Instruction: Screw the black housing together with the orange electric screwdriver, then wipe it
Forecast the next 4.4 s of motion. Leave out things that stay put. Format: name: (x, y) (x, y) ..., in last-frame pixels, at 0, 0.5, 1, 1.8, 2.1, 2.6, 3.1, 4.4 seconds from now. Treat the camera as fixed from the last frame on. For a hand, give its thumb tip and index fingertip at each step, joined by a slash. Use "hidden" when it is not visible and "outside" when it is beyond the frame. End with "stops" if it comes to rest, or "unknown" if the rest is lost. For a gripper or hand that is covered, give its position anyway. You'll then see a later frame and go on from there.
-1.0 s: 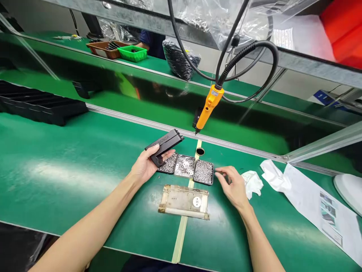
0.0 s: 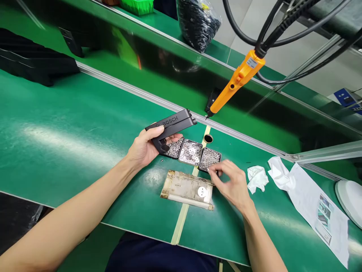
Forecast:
black plastic housing: (169, 127) (170, 127) (170, 127) (171, 128) (172, 128) (176, 135) (209, 170) (242, 202)
left hand: (164, 127)/(171, 122) (164, 127)/(172, 121) (164, 127)/(173, 120) (165, 128)/(173, 124) (165, 128)/(173, 122) (170, 135)/(173, 131) (209, 155)/(208, 159) (235, 172)/(234, 164)
right hand: (212, 171)/(210, 174) (212, 198)/(203, 193) (207, 196)/(205, 192) (206, 194)/(205, 193) (206, 195)/(204, 194) (216, 190)/(214, 188) (237, 181)/(234, 159) (237, 173)/(224, 205)

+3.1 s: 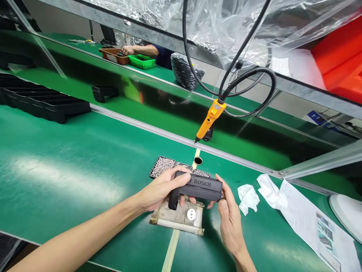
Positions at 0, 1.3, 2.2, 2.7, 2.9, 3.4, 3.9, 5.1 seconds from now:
black plastic housing: (196, 188) (230, 221) (208, 199) (202, 212) (198, 216) (193, 216) stops
left hand: (193, 173)/(194, 178) (218, 188)/(218, 181) (195, 180)/(198, 179) (185, 219)/(195, 190) (180, 225)/(191, 195) (177, 224)/(189, 195) (181, 229)/(190, 198) (185, 173)/(184, 178)
right hand: (221, 197)/(218, 177) (225, 191)/(213, 226) (240, 198)/(215, 183) (211, 226)/(221, 195) (206, 231)/(213, 202) (204, 231)/(206, 203) (204, 234)/(206, 205) (219, 202)/(212, 192)

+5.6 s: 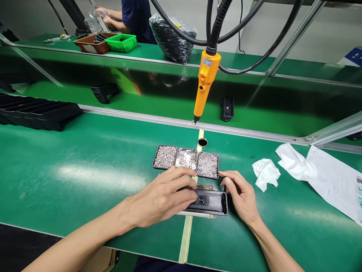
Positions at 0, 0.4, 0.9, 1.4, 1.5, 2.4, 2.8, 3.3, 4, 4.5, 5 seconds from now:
orange electric screwdriver: (205, 82) (205, 82) (205, 82) (205, 82) (205, 82) (238, 111) (208, 124) (194, 129) (224, 104) (212, 111) (212, 111)
small metal screw: hidden hidden hidden hidden hidden (182, 166) (183, 170) (170, 171) (187, 136) (188, 139) (188, 140)
left hand: (193, 196)/(197, 196) (187, 214)/(194, 198) (193, 232)/(204, 199) (168, 156)/(168, 155) (171, 159)/(169, 158) (180, 165)/(183, 164) (183, 170)/(184, 161) (184, 171)/(182, 160) (178, 179)/(180, 165) (185, 203)/(187, 175) (186, 201)/(188, 177)
right hand: (226, 179)/(220, 174) (225, 179)/(219, 174) (226, 179)/(219, 174) (230, 151)/(227, 146) (219, 128)/(224, 118) (229, 96)/(217, 107) (199, 112)/(195, 126) (184, 123)/(182, 133) (207, 97)/(212, 105) (198, 106)/(204, 112) (198, 106)/(204, 113)

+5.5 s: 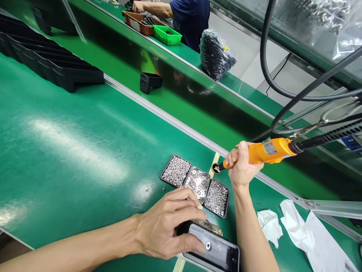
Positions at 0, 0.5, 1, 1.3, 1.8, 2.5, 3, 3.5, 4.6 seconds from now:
black plastic housing: (210, 248) (210, 247) (210, 248) (210, 248) (209, 248) (208, 247) (208, 248) (204, 241) (202, 190)
orange electric screwdriver: (258, 153) (263, 153) (262, 154) (262, 154) (282, 163) hidden hidden hidden (308, 140)
small crumpled white cloth: (270, 226) (270, 226) (270, 226) (270, 226) (270, 226) (270, 226) (270, 226) (270, 226) (262, 228)
small metal screw: (215, 168) (216, 169) (216, 168) (216, 168) (221, 177) (212, 271) (200, 260) hidden hidden
left hand: (209, 257)/(209, 220) (209, 257)/(208, 222) (209, 256)/(210, 222) (208, 257)/(209, 222) outside/(213, 229) outside/(212, 231) outside/(211, 230) (201, 271)/(210, 234) (206, 175)/(217, 192)
right hand: (243, 141)/(242, 148) (248, 141)/(247, 148) (247, 141)/(246, 149) (245, 141)/(244, 149) (264, 146)/(261, 155) outside outside outside (269, 221)/(261, 214)

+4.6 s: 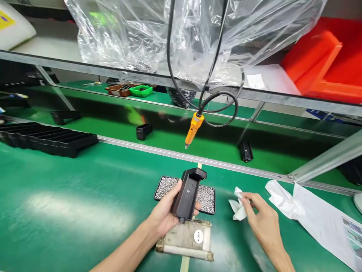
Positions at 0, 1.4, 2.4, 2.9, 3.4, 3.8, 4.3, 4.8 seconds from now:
black plastic housing: (188, 194) (188, 207) (186, 211) (190, 213) (189, 212) (189, 211) (167, 208) (166, 202)
small crumpled white cloth: (239, 206) (215, 221) (195, 208) (201, 219) (214, 216) (259, 199) (268, 217) (268, 217)
small metal nut: (188, 191) (189, 203) hidden hidden hidden hidden hidden hidden
left hand: (183, 179)/(196, 190) (184, 190)/(200, 200) (181, 194)/(191, 191) (182, 196)/(191, 193) unknown
right hand: (242, 197)/(239, 196) (212, 200)/(211, 197) (196, 219)/(191, 203) (197, 218)/(190, 216) (218, 203)/(217, 206) (259, 194)/(259, 192) (233, 198)/(232, 196) (233, 197)/(231, 196)

